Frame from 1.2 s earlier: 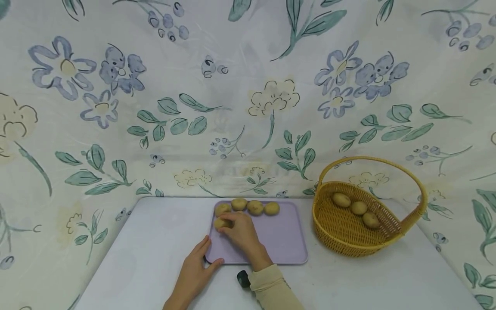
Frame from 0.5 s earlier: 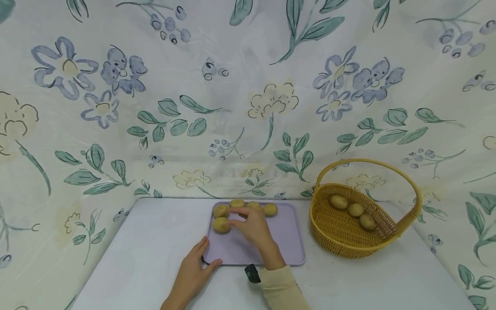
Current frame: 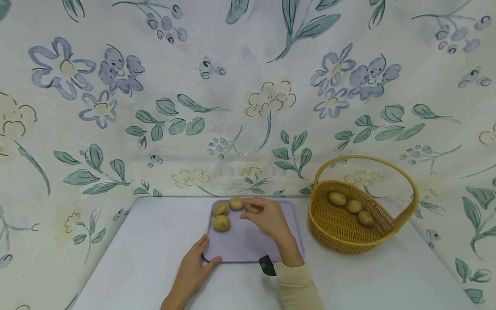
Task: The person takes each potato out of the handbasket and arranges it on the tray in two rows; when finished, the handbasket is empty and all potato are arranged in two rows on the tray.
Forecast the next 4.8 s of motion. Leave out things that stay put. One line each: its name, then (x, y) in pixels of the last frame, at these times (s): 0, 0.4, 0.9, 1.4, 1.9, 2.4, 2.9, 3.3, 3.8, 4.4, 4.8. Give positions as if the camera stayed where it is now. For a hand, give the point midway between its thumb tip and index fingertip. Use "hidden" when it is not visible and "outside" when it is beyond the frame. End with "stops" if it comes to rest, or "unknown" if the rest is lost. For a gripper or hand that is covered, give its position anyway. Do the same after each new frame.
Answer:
right hand: (236, 210) (271, 205) (313, 200) (321, 195) (325, 192) (325, 193) (326, 195) (327, 196) (325, 197) (325, 195) (326, 192)

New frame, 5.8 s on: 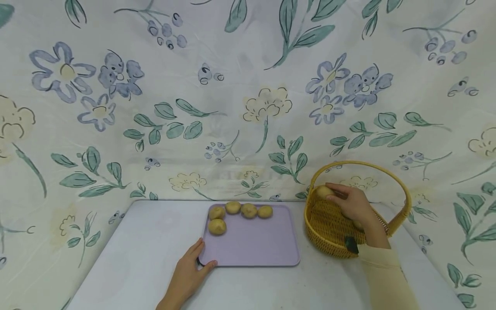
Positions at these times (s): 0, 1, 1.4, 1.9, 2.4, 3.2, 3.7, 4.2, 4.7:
yellow-brown potato: (325, 193) (314, 206) (299, 208) (282, 210) (264, 211) (243, 211) (235, 212) (234, 215) (233, 218)
right hand: (321, 190) (309, 206) (296, 209) (278, 210) (260, 211) (239, 211) (230, 212) (229, 216) (228, 218)

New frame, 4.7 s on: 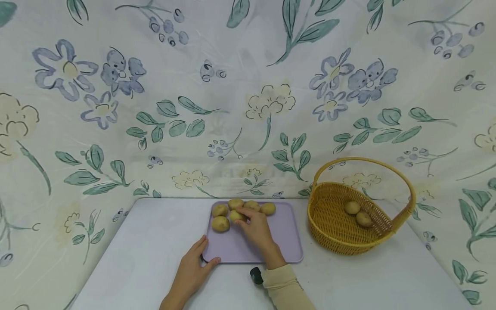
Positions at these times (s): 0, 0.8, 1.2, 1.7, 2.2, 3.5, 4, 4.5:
yellow-brown potato: (353, 208) (353, 208) (353, 208) (353, 208) (353, 208) (353, 208) (351, 209) (324, 213)
right hand: (231, 216) (229, 219) (229, 219) (234, 214) (249, 206) (334, 196) (334, 200) (329, 199)

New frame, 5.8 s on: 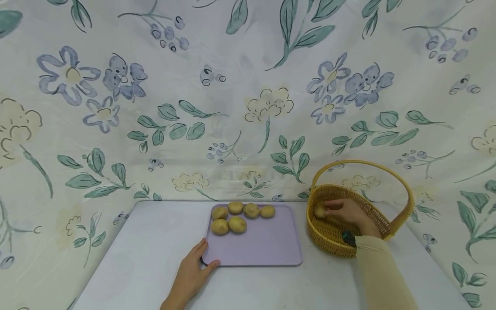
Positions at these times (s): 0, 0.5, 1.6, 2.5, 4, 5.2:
yellow-brown potato: (320, 211) (320, 215) (317, 219) (316, 209) (311, 216) (275, 216)
right hand: (319, 209) (317, 212) (314, 217) (311, 207) (308, 214) (272, 216)

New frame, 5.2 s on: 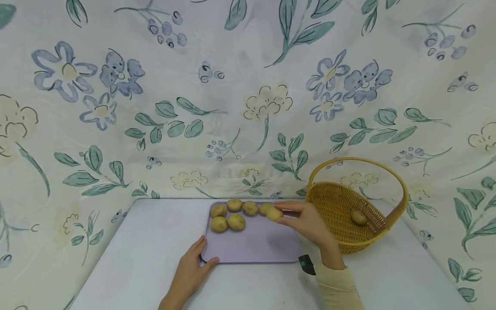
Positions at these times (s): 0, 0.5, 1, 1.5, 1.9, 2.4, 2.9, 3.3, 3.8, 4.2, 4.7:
yellow-brown potato: (274, 214) (261, 211) (256, 209) (252, 214) (253, 220) stops
right hand: (271, 214) (257, 211) (252, 208) (248, 213) (247, 218) (247, 219) (250, 214) (261, 204) (285, 206) (319, 196) (327, 193)

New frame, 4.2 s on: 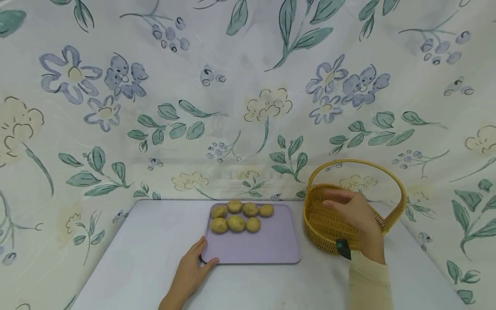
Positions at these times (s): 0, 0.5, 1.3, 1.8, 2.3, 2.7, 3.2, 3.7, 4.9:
yellow-brown potato: (357, 218) (357, 218) (354, 218) (328, 222) (322, 221) (323, 221) (322, 222) (320, 224) (320, 211)
right hand: (318, 197) (327, 195) (332, 206) (327, 207) (321, 212) (317, 216) (315, 218) (316, 219) (317, 209)

